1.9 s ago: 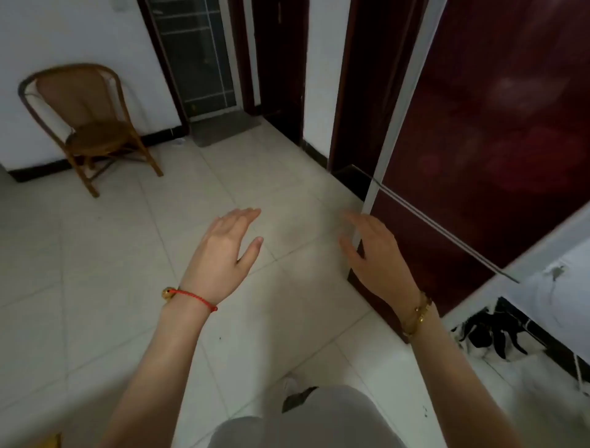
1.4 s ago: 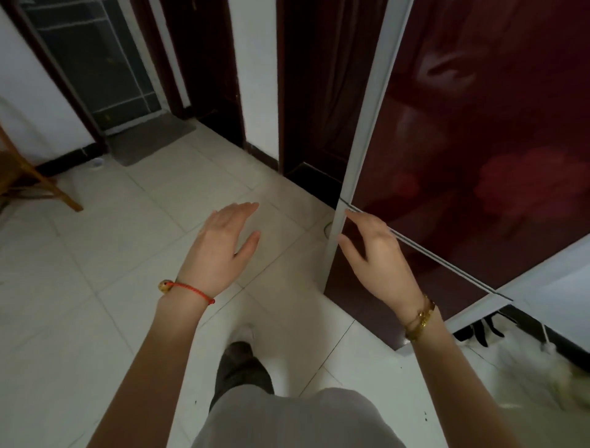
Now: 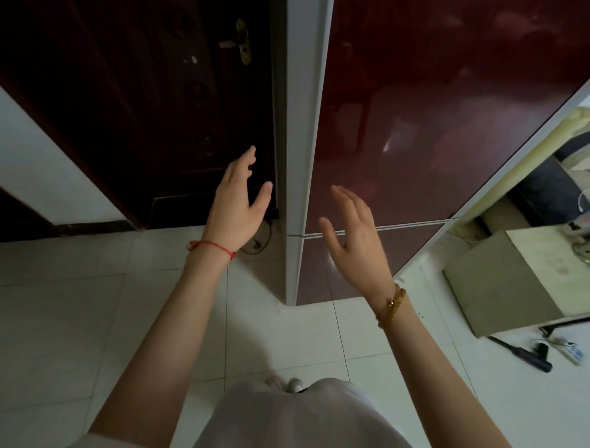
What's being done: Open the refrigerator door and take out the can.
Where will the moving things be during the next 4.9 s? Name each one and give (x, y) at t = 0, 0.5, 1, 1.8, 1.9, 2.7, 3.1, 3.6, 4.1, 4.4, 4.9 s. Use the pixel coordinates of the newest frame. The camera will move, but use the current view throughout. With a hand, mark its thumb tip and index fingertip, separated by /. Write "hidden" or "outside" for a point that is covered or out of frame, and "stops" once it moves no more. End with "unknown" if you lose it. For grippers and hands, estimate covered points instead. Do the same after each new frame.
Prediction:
glossy dark red upper refrigerator door: (429, 111) (434, 96) (451, 92) (559, 200) (585, 213) outside outside outside outside outside outside
left hand: (269, 183)/(252, 145) (299, 119)/(285, 109) (305, 148)/(295, 134) (431, 275)/(439, 228) (457, 282)/(478, 228) outside outside outside outside outside outside
right hand: (324, 217)/(336, 187) (308, 175)/(329, 143) (308, 189)/(334, 154) (451, 321)/(511, 308) (479, 340)/(546, 331) outside outside outside outside outside outside

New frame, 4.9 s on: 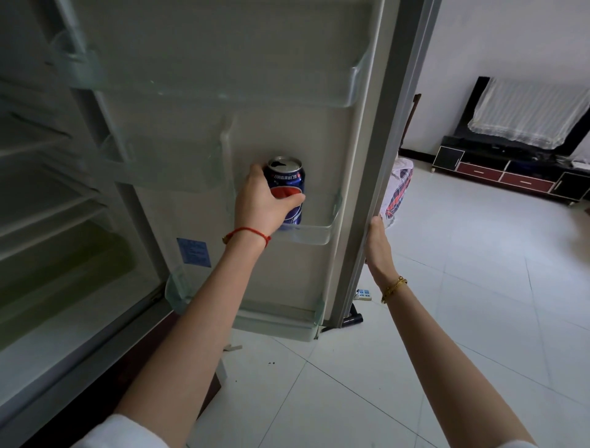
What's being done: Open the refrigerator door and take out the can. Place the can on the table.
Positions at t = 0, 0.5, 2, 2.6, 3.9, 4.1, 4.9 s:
glossy dark red upper refrigerator door: (249, 162) (251, 179) outside outside outside stops
blue Pepsi can: (285, 191) (284, 208) outside outside outside outside outside
left hand: (302, 195)/(271, 176) (311, 214)/(271, 176) outside outside outside outside outside
right hand: (374, 214)/(365, 220) (372, 237)/(369, 241) outside outside outside outside outside

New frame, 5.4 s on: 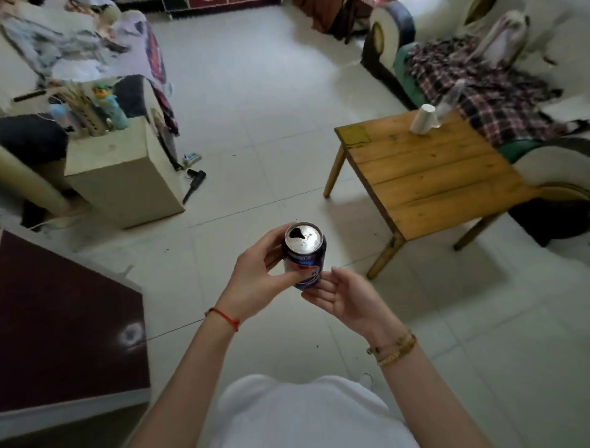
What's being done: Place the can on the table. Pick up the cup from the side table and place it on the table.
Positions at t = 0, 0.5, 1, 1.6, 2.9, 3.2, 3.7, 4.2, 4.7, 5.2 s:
blue Pepsi can: (304, 255) (533, 258) outside outside (510, 126) (483, 147) (475, 157) stops
left hand: (306, 276)/(297, 229) (551, 275)/(533, 229) outside outside (523, 131)/(510, 116) (495, 150)/(476, 140) (484, 161)/(470, 150) (491, 154)/(477, 149) (526, 143)/(512, 136) (524, 175)/(505, 171)
right hand: (328, 272)/(304, 278) (528, 283)/(496, 281) outside/(563, 245) outside (526, 122)/(514, 121) (497, 143)/(487, 141) (487, 155)/(478, 151) (510, 147)/(502, 141) (544, 132)/(529, 124) (525, 143)/(505, 136)

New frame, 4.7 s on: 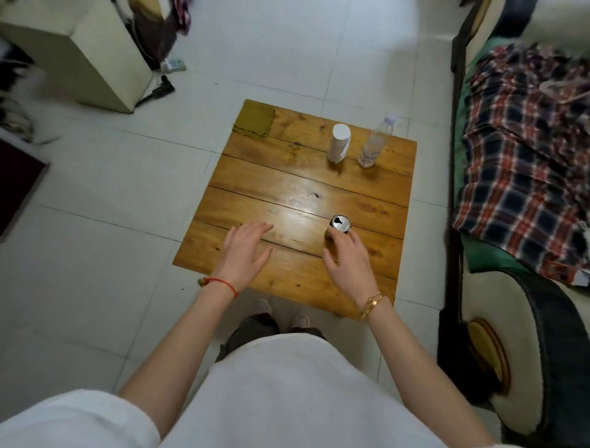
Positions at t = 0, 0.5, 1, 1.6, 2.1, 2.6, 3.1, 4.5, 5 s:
left hand: (272, 246)/(272, 224) (120, 279)/(116, 257) outside outside outside outside outside outside (39, 5)/outside
right hand: (324, 248)/(331, 225) (210, 242)/(212, 216) (19, 230)/(29, 203) outside outside outside outside outside (53, 4)/(58, 9)

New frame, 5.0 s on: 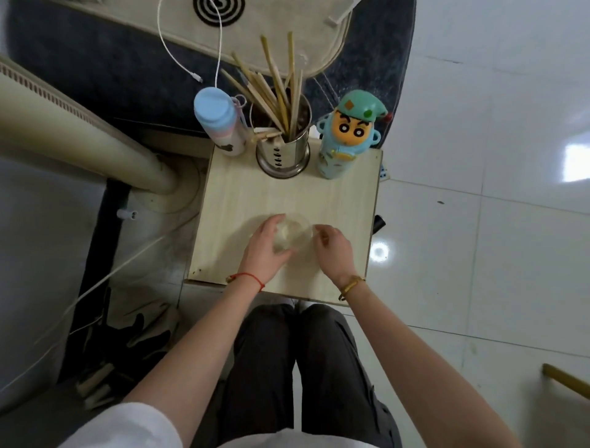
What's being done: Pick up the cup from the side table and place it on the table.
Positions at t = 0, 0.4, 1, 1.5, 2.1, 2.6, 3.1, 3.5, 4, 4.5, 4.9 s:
clear plastic cup: (293, 234) (302, 232) (365, 290) outside outside hidden hidden hidden hidden hidden hidden
left hand: (296, 250)/(284, 217) (311, 254)/(294, 216) (404, 367)/(386, 272) outside unknown
right hand: (318, 235)/(314, 230) (332, 240)/(318, 246) (430, 345)/(393, 334) outside unknown

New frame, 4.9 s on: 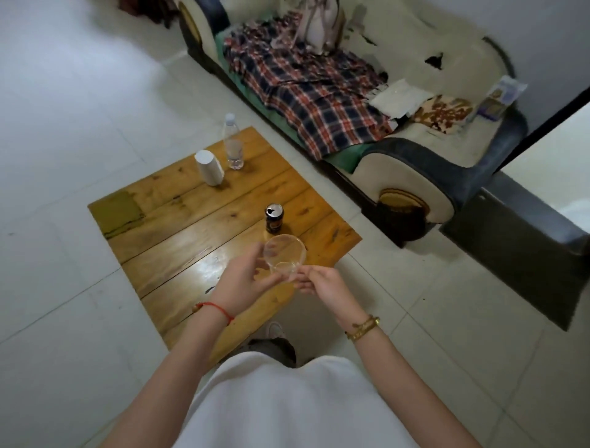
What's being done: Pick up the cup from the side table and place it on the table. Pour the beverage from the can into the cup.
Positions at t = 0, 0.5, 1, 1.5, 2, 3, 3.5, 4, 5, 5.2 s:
blue Pepsi can: (274, 219) (274, 219) (274, 219) (275, 215) (271, 194) (272, 139) (268, 136) (264, 130) (257, 132) (257, 132)
clear plastic cup: (284, 255) (258, 220) (236, 225) (237, 241) (231, 224) (241, 178) (243, 178) (239, 177) (234, 181) (233, 182)
left hand: (287, 274)/(276, 247) (267, 228)/(248, 210) (252, 231)/(225, 223) (250, 247)/(226, 240) (245, 229)/(220, 220) (260, 188)/(229, 169) (263, 188)/(232, 170) (259, 187)/(228, 169) (254, 190)/(222, 174) (254, 190)/(221, 173)
right hand: (305, 269)/(293, 270) (278, 226)/(269, 233) (286, 209)/(290, 203) (270, 227)/(280, 210) (266, 207)/(275, 188) (279, 159)/(261, 123) (281, 155)/(257, 114) (276, 147)/(251, 106) (272, 148)/(245, 109) (271, 149)/(244, 110)

